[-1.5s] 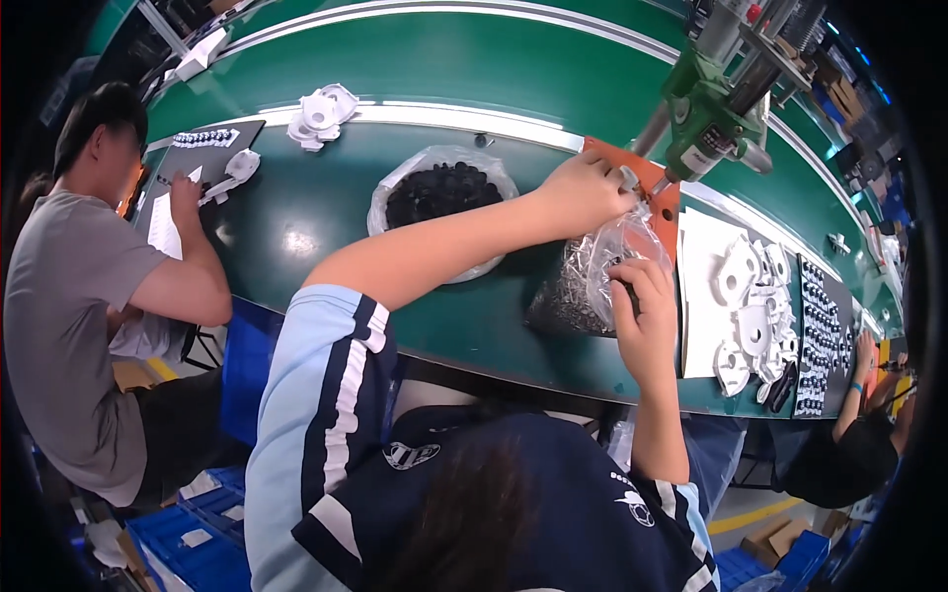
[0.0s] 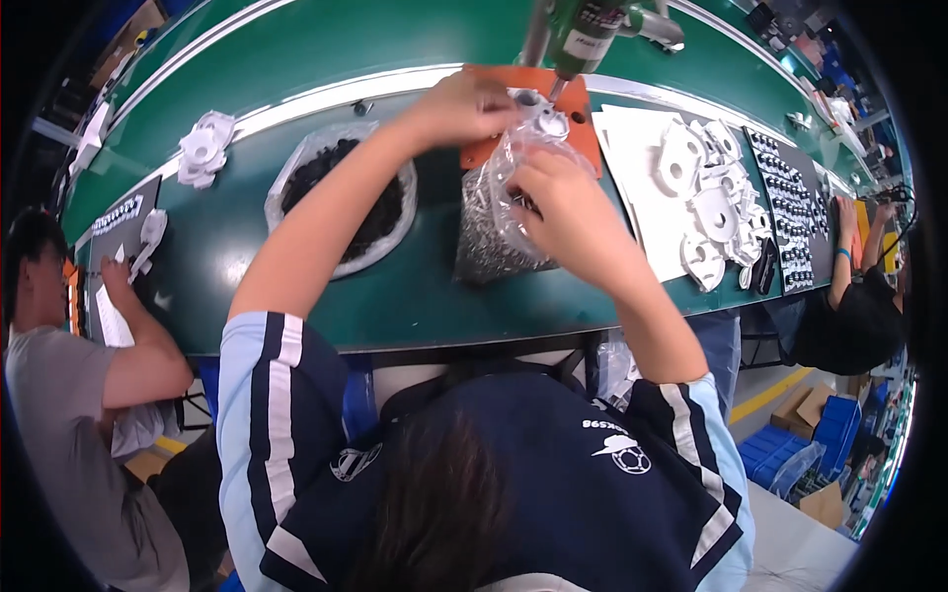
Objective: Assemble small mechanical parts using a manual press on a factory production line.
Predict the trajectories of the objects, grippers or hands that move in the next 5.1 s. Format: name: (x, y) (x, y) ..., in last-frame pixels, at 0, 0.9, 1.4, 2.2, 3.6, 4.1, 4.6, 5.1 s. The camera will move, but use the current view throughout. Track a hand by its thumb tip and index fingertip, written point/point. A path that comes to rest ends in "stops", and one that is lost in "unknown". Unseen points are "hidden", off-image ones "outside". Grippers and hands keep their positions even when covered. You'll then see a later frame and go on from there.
white plastic housing assembly: (533, 115) (512, 115) (512, 115) (512, 115) (501, 120) (539, 94) (469, 36) outside
metal press lever: (661, 6) (661, 6) (661, 6) (661, 6) (675, 90) outside outside outside
small black plastic cap: hidden (358, 165) (538, 98) (537, 115) (526, 115) hidden hidden hidden
small metal pin: hidden (520, 189) (623, 205) (560, 110) hidden hidden hidden hidden
left hand: (510, 120)/(509, 118) (361, 166)/(354, 165) (539, 86)/(533, 85) (537, 96)/(539, 89) (487, 137)/(491, 128) (546, 124)/(549, 90) (436, 43)/(402, 14) (148, 253)/(148, 251)
right hand: (522, 209)/(520, 187) (529, 187)/(527, 175) (622, 203)/(629, 195) (579, 112)/(573, 107) (714, 227)/(717, 205) unknown

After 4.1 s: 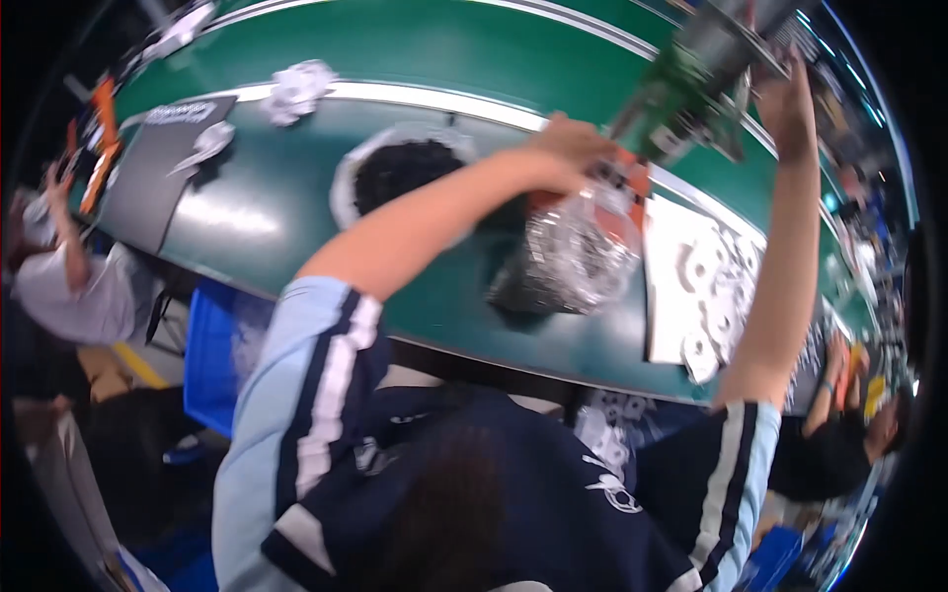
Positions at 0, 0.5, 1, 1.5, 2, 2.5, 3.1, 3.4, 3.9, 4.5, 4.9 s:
white plastic housing assembly: (604, 166) (561, 93) (521, 40) stops
white plastic housing half: (213, 139) (213, 139) (221, 150) (411, 152) (601, 231) (589, 216) (609, 202) (610, 159) (602, 174) (591, 177) (591, 177)
white plastic housing cover: hidden hidden hidden (646, 275) (593, 267) (581, 241) (580, 207) (600, 162) (598, 178) (587, 178) (587, 178)
metal press lever: (745, 81) (745, 102) stops
left hand: (606, 193)/(617, 165) (536, 90)/(515, 53) (195, 168)/(194, 167) (362, 143)/(366, 120) (504, 231)/(533, 211) (540, 246)/(540, 209) (503, 200)/(499, 187) (556, 171)/(567, 165) (560, 197)/(581, 183) (538, 110)/(542, 102) (432, 143)/(417, 128)
right hand: (814, 77)/(788, 58) (669, 291)/(686, 260) (704, 278)/(717, 252) (665, 236)/(647, 221) (595, 223)/(584, 214) (591, 224)/(606, 188) (560, 226)/(605, 168) (569, 271)/(570, 251) (564, 264)/(566, 253) (570, 261)/(574, 257) (573, 267)/(577, 257)

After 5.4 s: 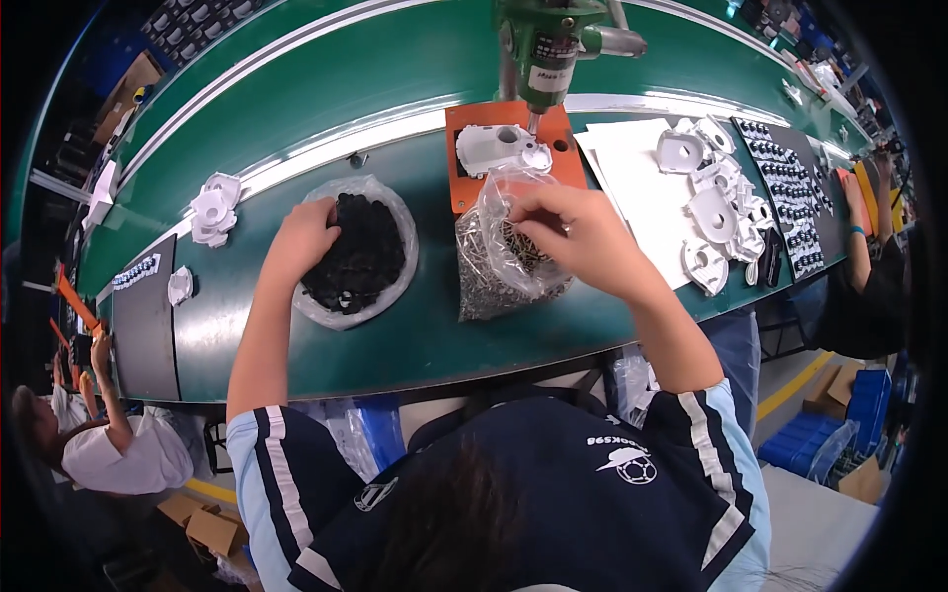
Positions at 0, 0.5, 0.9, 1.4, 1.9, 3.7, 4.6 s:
white plastic housing half: (501, 149) (501, 149) (501, 149) (501, 149) (501, 149) (514, 141) (315, 86)
white plastic housing cover: (498, 152) (498, 152) (498, 152) (498, 152) (498, 152) (515, 145) (317, 87)
metal press lever: (618, 12) (618, 12) (618, 12) (618, 12) (618, 12) outside outside
small black plastic cap: (335, 222) (358, 159) (485, 95) (522, 142) (523, 145) (534, 133) hidden
small metal pin: (511, 219) (606, 198) (604, 190) (567, 141) (530, 137) hidden hidden
left hand: (333, 227)/(324, 221) (364, 156)/(360, 157) (485, 92)/(479, 93) (518, 129)/(519, 115) (508, 118)/(513, 107) (524, 144)/(527, 107) (213, 187)/(196, 194)
right hand: (524, 223)/(520, 211) (614, 195)/(614, 186) (618, 192)/(611, 185) (580, 143)/(573, 140) (537, 132)/(523, 111) outside (691, 153)/(695, 139)

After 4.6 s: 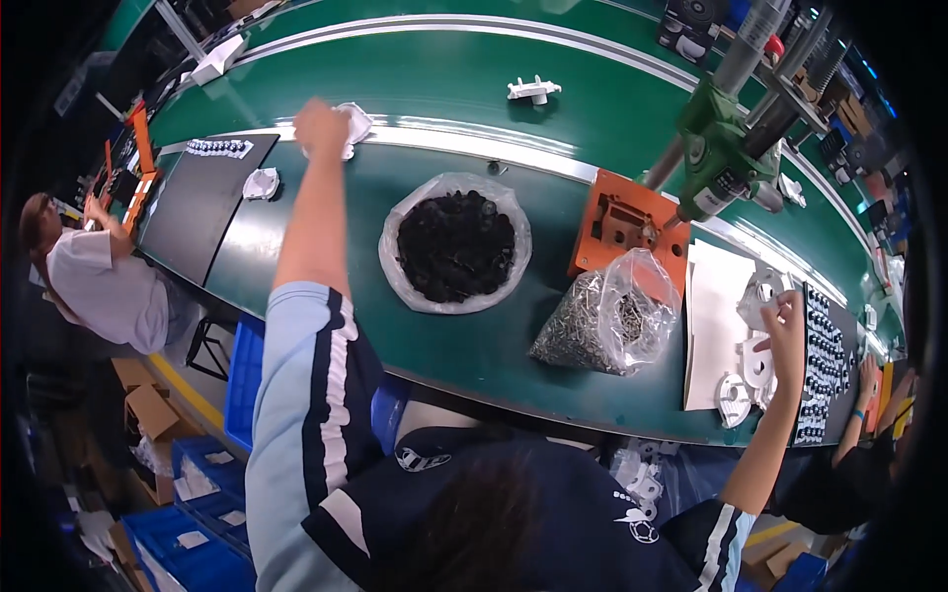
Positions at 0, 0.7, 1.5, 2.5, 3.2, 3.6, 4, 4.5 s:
white plastic housing half: (341, 130) (531, 319) (632, 219) (635, 227) (630, 231) (630, 231) (630, 231) (643, 224)
white plastic housing cover: (767, 296) (553, 300) (620, 216) (633, 230) (627, 232) (627, 232) (627, 232) (641, 226)
small black plastic cap: hidden hidden hidden hidden (497, 176) (642, 210) (643, 231) (650, 233)
left hand: (341, 114)/(321, 111) (518, 194)/(570, 245) (590, 228)/(590, 217) (614, 237)/(626, 222) (498, 186)/(489, 180) (644, 205)/(638, 202) (650, 225)/(654, 214) (618, 235)/(626, 217)
right hand: (766, 303)/(774, 293) (554, 281)/(545, 244) (635, 303)/(649, 276) (624, 320)/(630, 304) (614, 310)/(625, 302) (608, 310)/(616, 299) (614, 316)/(618, 306) (640, 293)/(645, 277)

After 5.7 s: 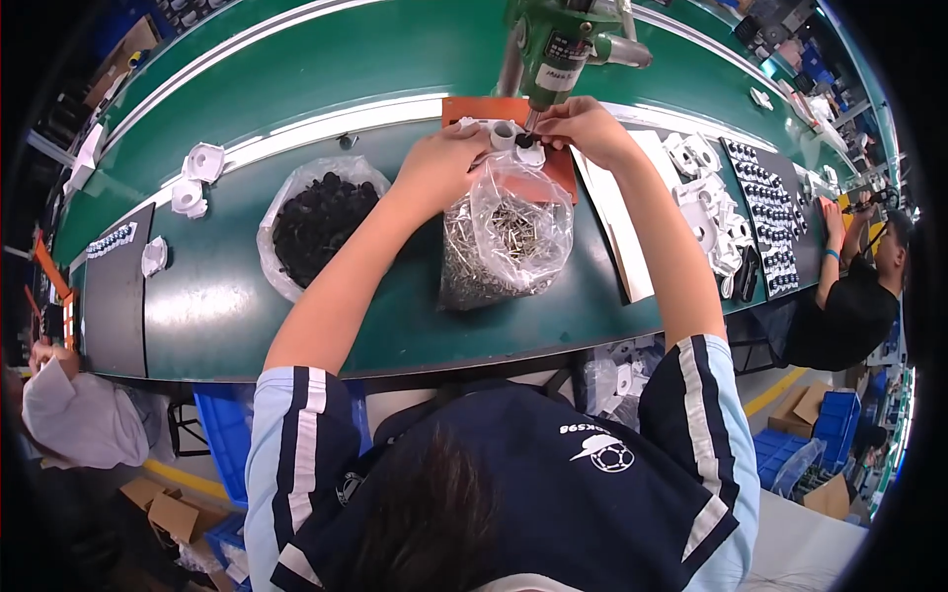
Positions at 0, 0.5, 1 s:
right hand: (538, 126)/(534, 125) (533, 129)/(529, 125) (601, 50)/(600, 48)

